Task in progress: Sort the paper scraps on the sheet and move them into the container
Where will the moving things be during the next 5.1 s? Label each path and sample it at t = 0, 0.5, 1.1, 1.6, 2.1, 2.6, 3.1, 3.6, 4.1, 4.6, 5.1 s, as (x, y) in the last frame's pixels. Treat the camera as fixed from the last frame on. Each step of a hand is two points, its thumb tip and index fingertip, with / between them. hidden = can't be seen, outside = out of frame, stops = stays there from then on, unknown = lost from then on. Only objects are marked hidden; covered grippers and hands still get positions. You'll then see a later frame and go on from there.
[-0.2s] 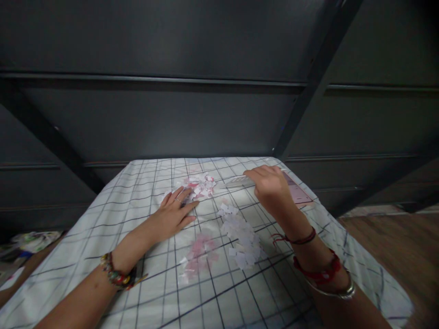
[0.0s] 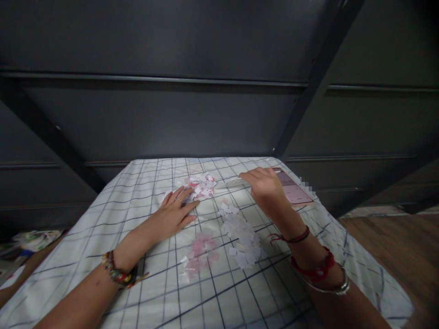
white feather: (233, 182) (232, 181) (248, 183) (240, 183) (234, 185) (225, 191) (235, 190) (229, 194) (219, 197) (220, 197) (228, 198)
left hand: (196, 216)/(198, 203) (196, 216)/(198, 204) (195, 216)/(198, 204) (196, 217)/(198, 204) (196, 217)/(197, 203) (194, 216)/(196, 202) (194, 216)/(196, 203) (191, 223)/(193, 204) (186, 228)/(189, 206) (183, 234)/(187, 208) (182, 235)/(187, 207)
right hand: (255, 181)/(238, 181) (255, 181)/(239, 180) (271, 180)/(255, 181) (262, 179)/(245, 180) (256, 182)/(241, 183) (249, 188)/(232, 190) (257, 185)/(242, 188) (253, 189)/(238, 193) (243, 194)/(226, 198) (247, 193)/(230, 198) (252, 194)/(237, 199)

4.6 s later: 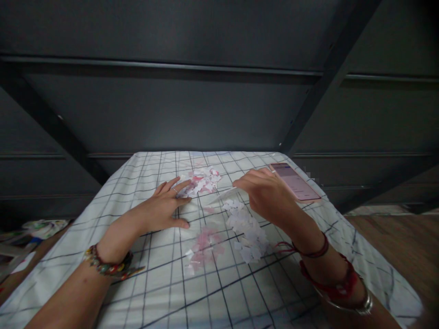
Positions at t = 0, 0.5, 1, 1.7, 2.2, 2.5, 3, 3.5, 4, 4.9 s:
white feather: (228, 190) (235, 192) (229, 197) (219, 203) (229, 207) (226, 206) (227, 199) (251, 205) (241, 176) (229, 186)
pile of white paper scraps: (247, 231) (247, 231) (247, 231) (247, 231) (247, 231) (247, 231) (247, 231) (249, 238) stops
left hand: (188, 226)/(192, 201) (187, 228)/(192, 200) (187, 228)/(192, 199) (187, 229)/(192, 199) (186, 230)/(191, 200) (187, 230)/(191, 200) (189, 222)/(190, 201) (197, 218)/(197, 208) (201, 215)/(202, 207) (203, 215)/(204, 211)
right hand: (256, 187)/(237, 192) (262, 188)/(245, 192) (258, 190)/(241, 196) (249, 193)/(230, 201) (256, 196)/(239, 204) (254, 196)/(237, 204) (256, 192)/(235, 200) (274, 185)/(256, 196) (267, 174)/(249, 176) (255, 181)/(237, 183)

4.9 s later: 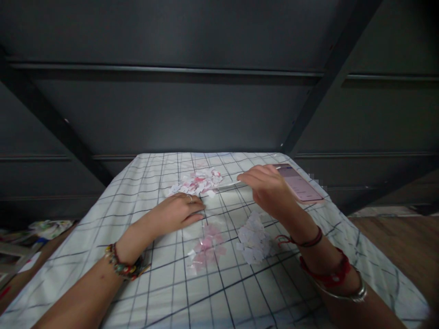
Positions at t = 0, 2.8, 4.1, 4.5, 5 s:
white feather: (230, 186) (235, 186) (237, 189) (240, 189) (251, 197)
right hand: (256, 181)/(238, 184) (263, 180)/(243, 182) (262, 183)/(245, 188) (263, 179)/(247, 187) (273, 179)/(258, 190)

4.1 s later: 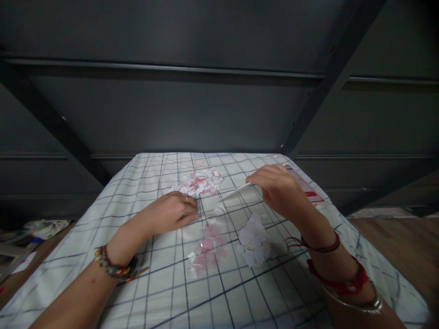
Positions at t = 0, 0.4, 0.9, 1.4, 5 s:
white feather: (239, 190) (242, 190) (252, 199) (254, 202) (230, 204)
left hand: (200, 217)/(196, 222) (200, 217)/(196, 221) (204, 219)/(213, 213) (210, 222)/(216, 218) unknown
right hand: (264, 184)/(246, 190) (266, 180)/(249, 189) (275, 181)/(260, 191) (282, 187)/(265, 198) (263, 204)/(243, 205)

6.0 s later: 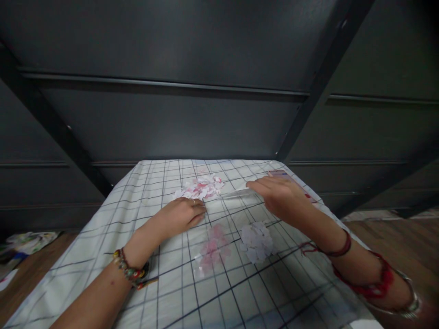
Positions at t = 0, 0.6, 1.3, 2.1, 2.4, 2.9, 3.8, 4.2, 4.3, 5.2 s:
white feather: (238, 193) (236, 195) (252, 204) (240, 185) (214, 184) (183, 193) (207, 196) (215, 198) (212, 197) (192, 197)
pile of mixed pink and white paper scraps: (203, 188) (203, 188) (203, 188) (203, 188) (197, 192) (186, 199) (196, 193) (200, 193) (199, 192) (189, 196)
right hand: (265, 190)/(249, 191) (266, 192)/(251, 197) (282, 199)/(261, 204) (266, 181)/(247, 180) (235, 179)/(218, 178) (191, 187)/(187, 192) (229, 189)/(216, 196) (239, 190)/(225, 199) (237, 189)/(223, 197) (207, 190)/(201, 195)

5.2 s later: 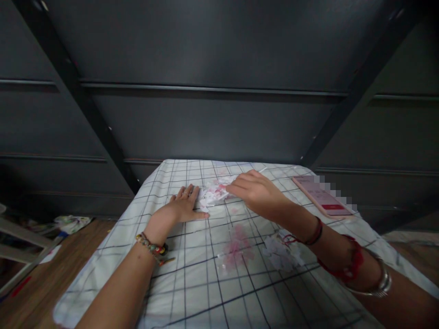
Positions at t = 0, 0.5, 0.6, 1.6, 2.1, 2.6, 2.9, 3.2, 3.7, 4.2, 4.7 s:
white feather: (222, 196) (231, 201) (227, 203) (252, 201) (253, 201) (258, 200) (264, 202) (258, 201) (258, 194) (255, 200) (251, 199)
pile of mixed pink and white paper scraps: (213, 195) (221, 195) (219, 194) (231, 188) stops
right hand: (237, 190)/(229, 194) (250, 193)/(241, 201) (243, 195)/(235, 200) (288, 199)/(268, 206) (280, 195)/(264, 203) (294, 199)/(274, 206) (299, 201)/(276, 206) (292, 199)/(272, 204) (286, 193)/(269, 196) (290, 201)/(268, 205) (282, 197)/(263, 202)

